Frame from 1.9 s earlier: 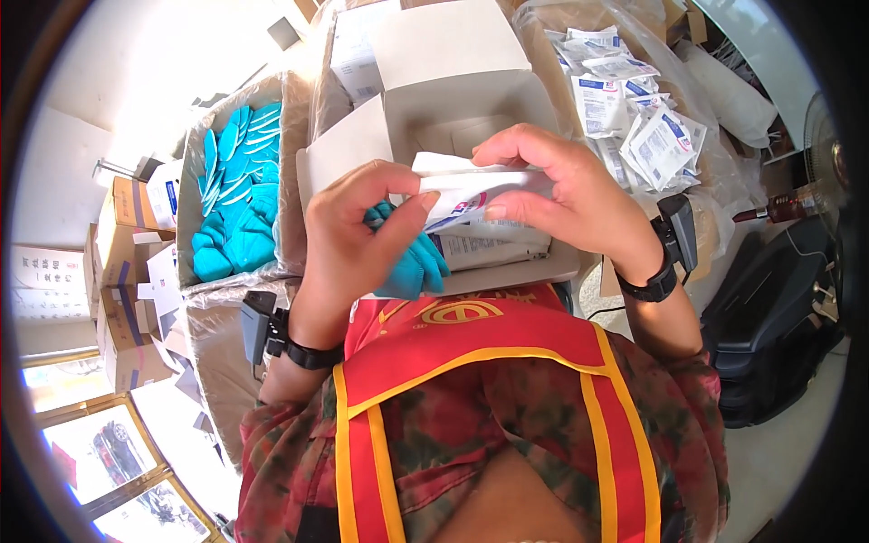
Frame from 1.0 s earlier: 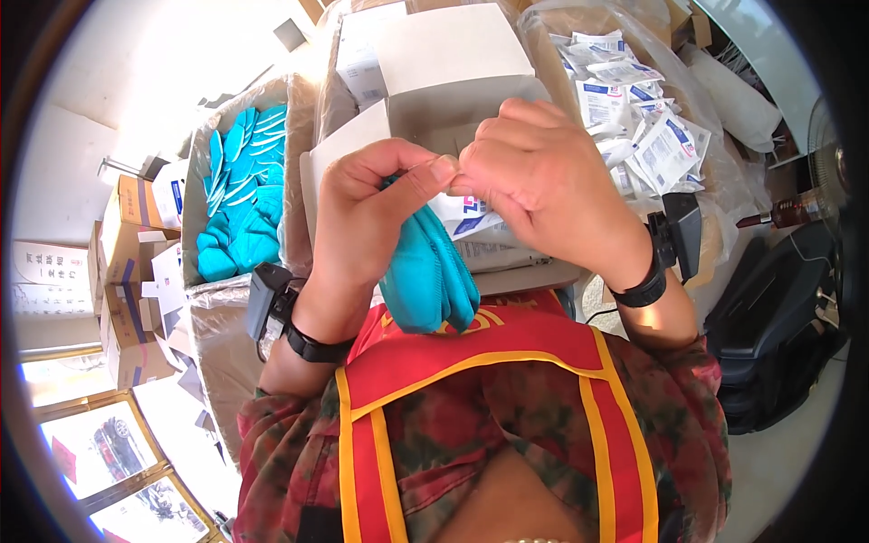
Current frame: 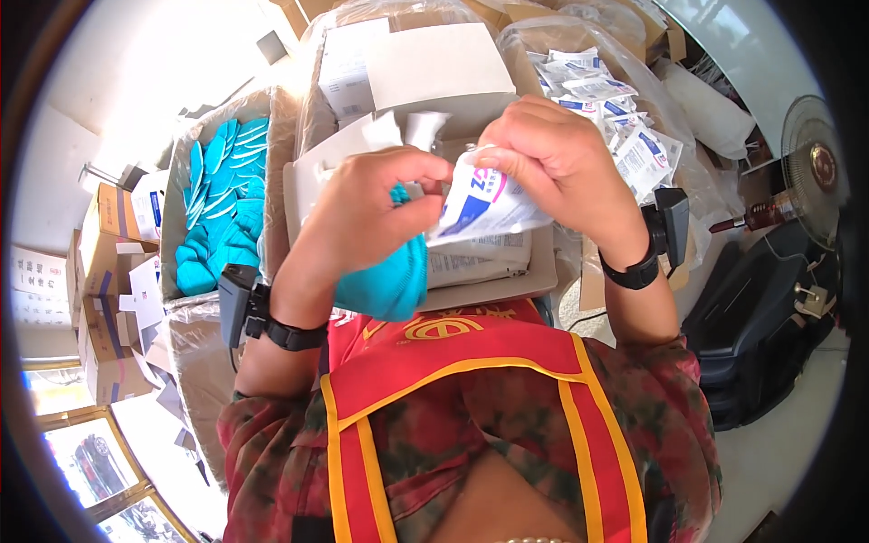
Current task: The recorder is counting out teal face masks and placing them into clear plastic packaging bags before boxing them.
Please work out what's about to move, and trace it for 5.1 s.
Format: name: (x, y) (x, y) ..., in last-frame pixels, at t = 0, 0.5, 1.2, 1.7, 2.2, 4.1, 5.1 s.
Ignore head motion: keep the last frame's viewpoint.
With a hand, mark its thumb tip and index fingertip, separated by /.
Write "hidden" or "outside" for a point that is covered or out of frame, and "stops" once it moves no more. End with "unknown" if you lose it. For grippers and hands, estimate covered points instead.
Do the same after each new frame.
stack of teal face masks: (386, 274) (376, 298) (386, 308) (380, 291) (354, 257) (406, 196) (440, 111)
white printed mask wrappers: (486, 201) (477, 234) (471, 250) (508, 237) (647, 154) (638, 159) (638, 159)
teal folded face mask: hidden hidden hidden (404, 218) (405, 144) hidden hidden
left hand: (432, 203)/(441, 183) (416, 238)/(432, 209) (425, 244)/(436, 223) (392, 233)/(403, 215) (351, 171)/(349, 156) (328, 82)/(366, 91) (416, 202)/(426, 130)
right hand: (489, 155)/(497, 151) (461, 192)/(457, 186) (444, 222)/(447, 209) (567, 235)/(568, 232) (664, 176)/(663, 174) (444, 191)/(443, 146) (498, 139)/(460, 19)

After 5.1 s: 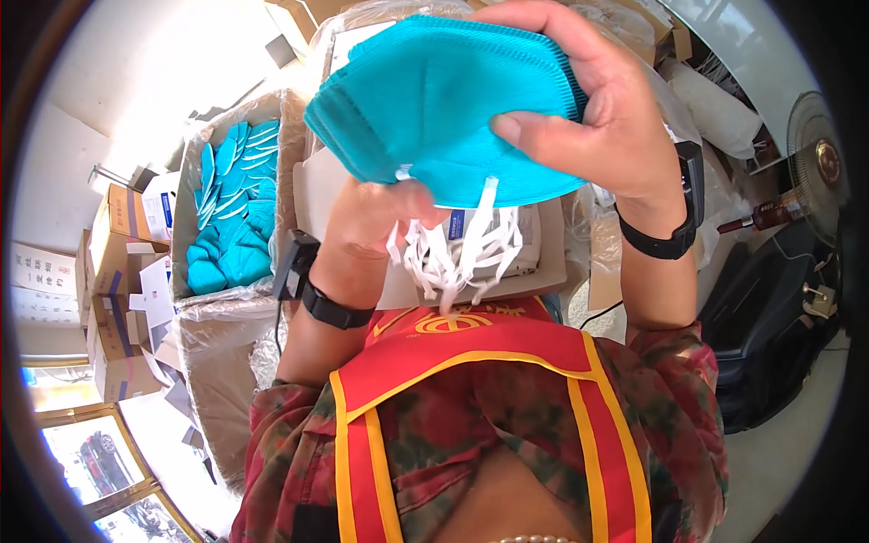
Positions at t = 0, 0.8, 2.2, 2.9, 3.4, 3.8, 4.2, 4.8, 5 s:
stack of teal face masks: (448, 111) (430, 94) (454, 286) (477, 299) (462, 298) (474, 312) (481, 311) (479, 306) (459, 293)
left hand: (426, 199)/(435, 130) (472, 136)/(454, 108) (395, 283)/(432, 248) (414, 278)/(442, 257) (397, 288)/(426, 256) (403, 291)/(448, 243) (415, 277)/(450, 245) (415, 279)/(446, 242) (406, 289)/(432, 230)
right hand: (503, 136)/(465, 23) (460, 207)/(434, 115) (480, 220)/(477, 205) (498, 240)/(496, 222) (513, 245)/(521, 234) (497, 270)/(492, 246) (488, 261)/(474, 247) (487, 254)/(484, 238) (510, 258)/(519, 241)

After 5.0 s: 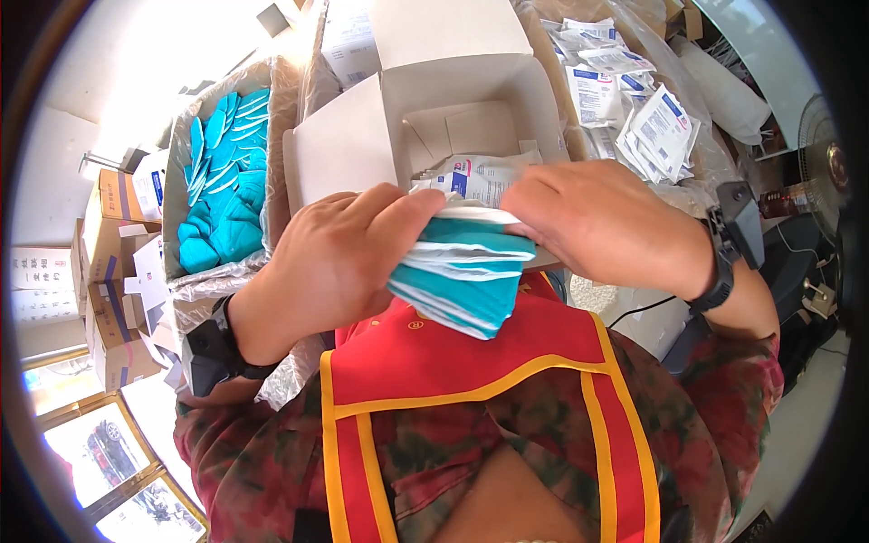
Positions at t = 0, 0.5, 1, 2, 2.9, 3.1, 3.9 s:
stack of teal face masks: (464, 271) (367, 277) (291, 212) (425, 275) (259, 191) (230, 161) (248, 39)
left hand: (405, 266)/(434, 201) (345, 286)/(336, 223) (253, 228)/(254, 190) (377, 274)/(428, 248) (222, 219)/(224, 175) (208, 185)/(198, 162) (232, 38)/outside
right hand: (522, 234)/(532, 215) (636, 305)/(646, 289) (712, 191)/(708, 205) (461, 225)/(462, 208) (667, 244)/(671, 244) (665, 182)/(662, 213) (415, 129)/(393, 200)

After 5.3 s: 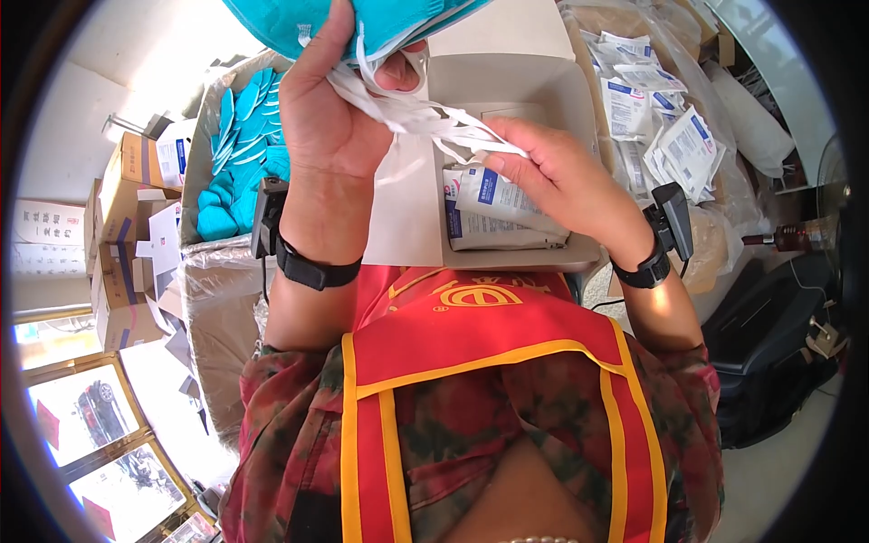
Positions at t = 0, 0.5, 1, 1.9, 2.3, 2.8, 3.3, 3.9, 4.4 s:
stack of teal face masks: (364, 22) (366, 19) (304, 16) (334, 184) (242, 123) (339, 91) (243, 43) (379, 31) (363, 32)
left hand: (315, 12)/(386, 8) (312, 6)/outside (282, 10)/outside (297, 182)/(299, 149) (246, 130)/(280, 101) (303, 121)/(360, 115) (252, 69)/(287, 31) (367, 41)/(423, 17) (347, 26)/(408, 7)
right hand: (492, 159)/(488, 143) (498, 177)/(484, 201) (493, 197)/(484, 223) (666, 262)/(664, 269) (616, 153)/(608, 197) (432, 141)/(420, 143) (500, 204)/(512, 207) (469, 167)/(440, 173) (450, 219)/(419, 190)

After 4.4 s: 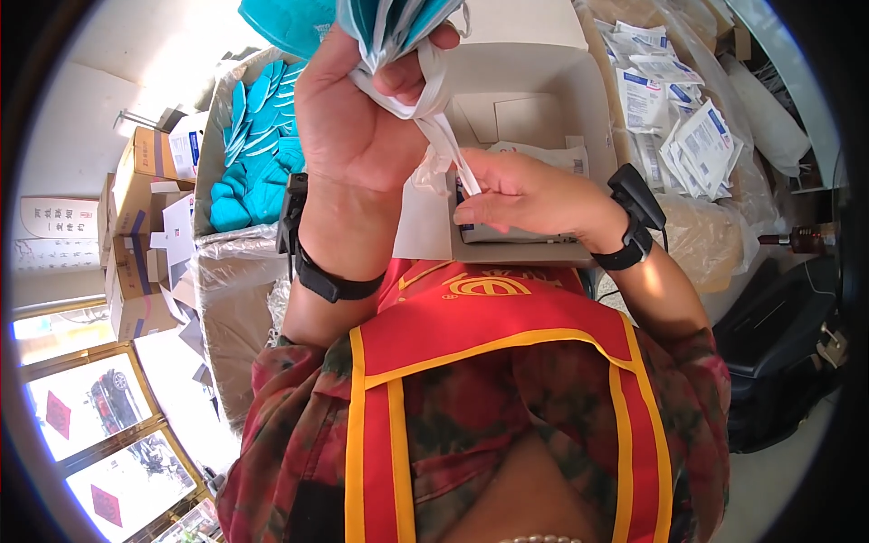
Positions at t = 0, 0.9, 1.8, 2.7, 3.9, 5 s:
stack of teal face masks: (364, 23) (379, 27) (371, 21) (457, 182) (508, 281) (465, 222)
left hand: (346, 18)/outside (363, 11)/outside (348, 5)/outside (396, 190)/(405, 118) (451, 263)/(487, 197) (405, 195)/(411, 149)
right hand: (458, 211)/(427, 181) (450, 199)/(437, 228) (439, 190)/(431, 198) (554, 153)/(555, 183) (568, 237)/(575, 266) (588, 228)/(593, 232)

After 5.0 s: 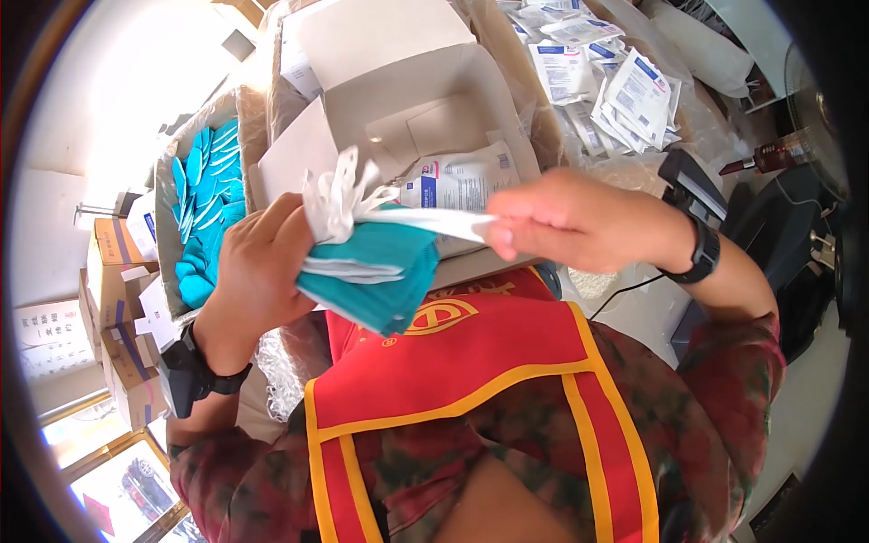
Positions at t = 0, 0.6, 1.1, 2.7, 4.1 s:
stack of teal face masks: (373, 271) (201, 200) (282, 178) (443, 83) (427, 315)
left hand: (321, 255)/(310, 213) (185, 224)/(169, 200) (269, 201)/(263, 189) (373, 181)/(405, 114) (368, 351)/(367, 340)
right hand: (497, 245)/(510, 242) (651, 204)/(644, 222) (660, 271)/(652, 271) (455, 56)/(433, 41) (512, 341)/(531, 324)

